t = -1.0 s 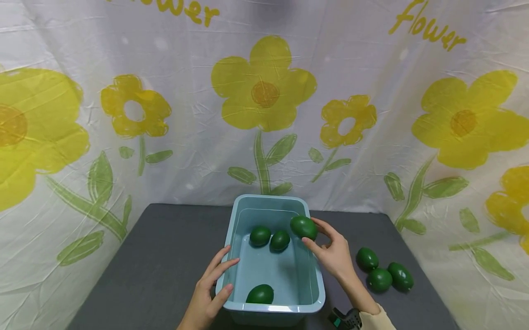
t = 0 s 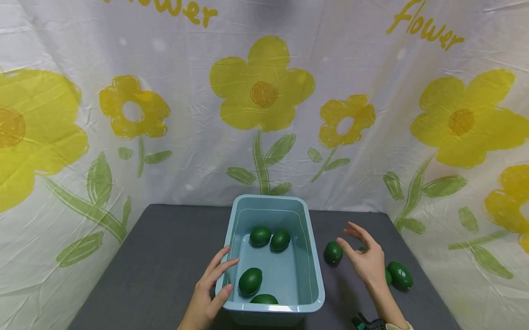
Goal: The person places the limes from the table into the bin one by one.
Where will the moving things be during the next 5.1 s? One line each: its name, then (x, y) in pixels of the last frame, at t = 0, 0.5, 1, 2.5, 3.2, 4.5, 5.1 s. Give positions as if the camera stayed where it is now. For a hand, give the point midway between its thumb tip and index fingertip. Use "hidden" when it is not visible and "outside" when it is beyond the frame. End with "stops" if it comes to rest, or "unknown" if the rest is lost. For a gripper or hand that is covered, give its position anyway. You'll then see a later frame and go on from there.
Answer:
green lime: (333, 253) (333, 253) (333, 253) (333, 252) (338, 246) (349, 221) (343, 217)
right hand: (337, 230) (350, 238) (336, 245) (328, 249) (332, 243) (347, 219) (341, 216)

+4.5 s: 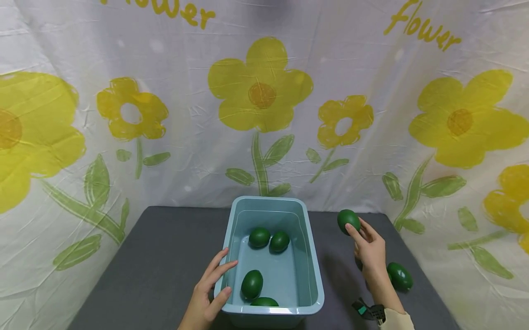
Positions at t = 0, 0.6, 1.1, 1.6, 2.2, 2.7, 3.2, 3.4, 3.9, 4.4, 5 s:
green lime: (348, 222) (343, 218) (328, 218) (313, 219) (291, 240) (246, 251) stops
right hand: (346, 220) (340, 217) (325, 217) (309, 218) (299, 222) (303, 224) (322, 225) (331, 229) (348, 240) (363, 254) (363, 261)

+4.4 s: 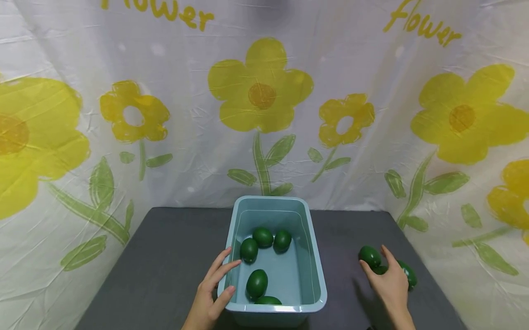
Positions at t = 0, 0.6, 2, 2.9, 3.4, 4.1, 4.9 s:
green lime: (381, 275) (381, 275) (381, 274) (361, 247) (349, 236) (326, 225) (302, 237)
right hand: (366, 252) (366, 260) (374, 269) (353, 241) (341, 229) (319, 223) (297, 228)

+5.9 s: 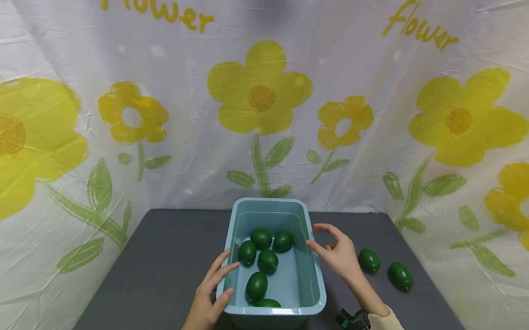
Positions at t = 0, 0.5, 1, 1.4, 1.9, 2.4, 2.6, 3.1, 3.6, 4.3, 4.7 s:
green lime: (369, 260) (369, 260) (369, 260) (369, 260) (369, 260) (367, 258) (367, 258) (368, 253) (366, 246) (360, 233) (353, 231)
right hand: (305, 233) (333, 225) (348, 232) (355, 242) (355, 249) (362, 256) (362, 256) (361, 250) (359, 240) (356, 230) (350, 227)

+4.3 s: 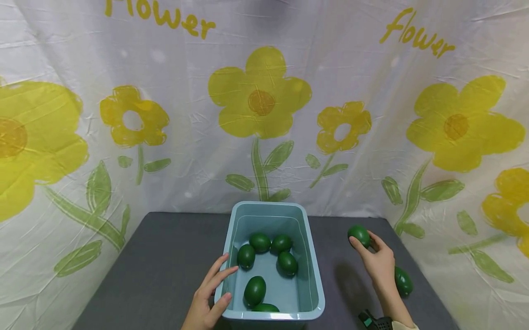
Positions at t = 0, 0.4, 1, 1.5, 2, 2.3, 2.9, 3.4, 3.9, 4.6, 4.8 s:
green lime: (359, 237) (352, 234) (337, 231) (315, 232) (302, 233) (291, 239) (271, 275) stops
right hand: (355, 234) (349, 230) (332, 228) (313, 231) (302, 231) (297, 232) (308, 235) (340, 238) (366, 249) (388, 264) (388, 267)

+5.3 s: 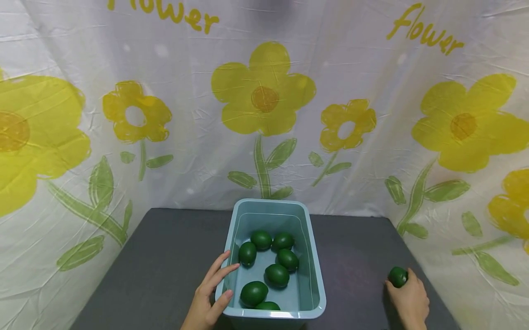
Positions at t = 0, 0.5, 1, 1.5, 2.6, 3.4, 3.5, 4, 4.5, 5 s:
green lime: (398, 278) (400, 279) (401, 275) (399, 264) (364, 243) (333, 236) (331, 235) (317, 237) (307, 237) (289, 299)
right hand: (393, 275) (397, 279) (397, 273) (393, 259) (359, 240) (327, 234) (323, 233) (310, 235) (302, 233) (304, 237)

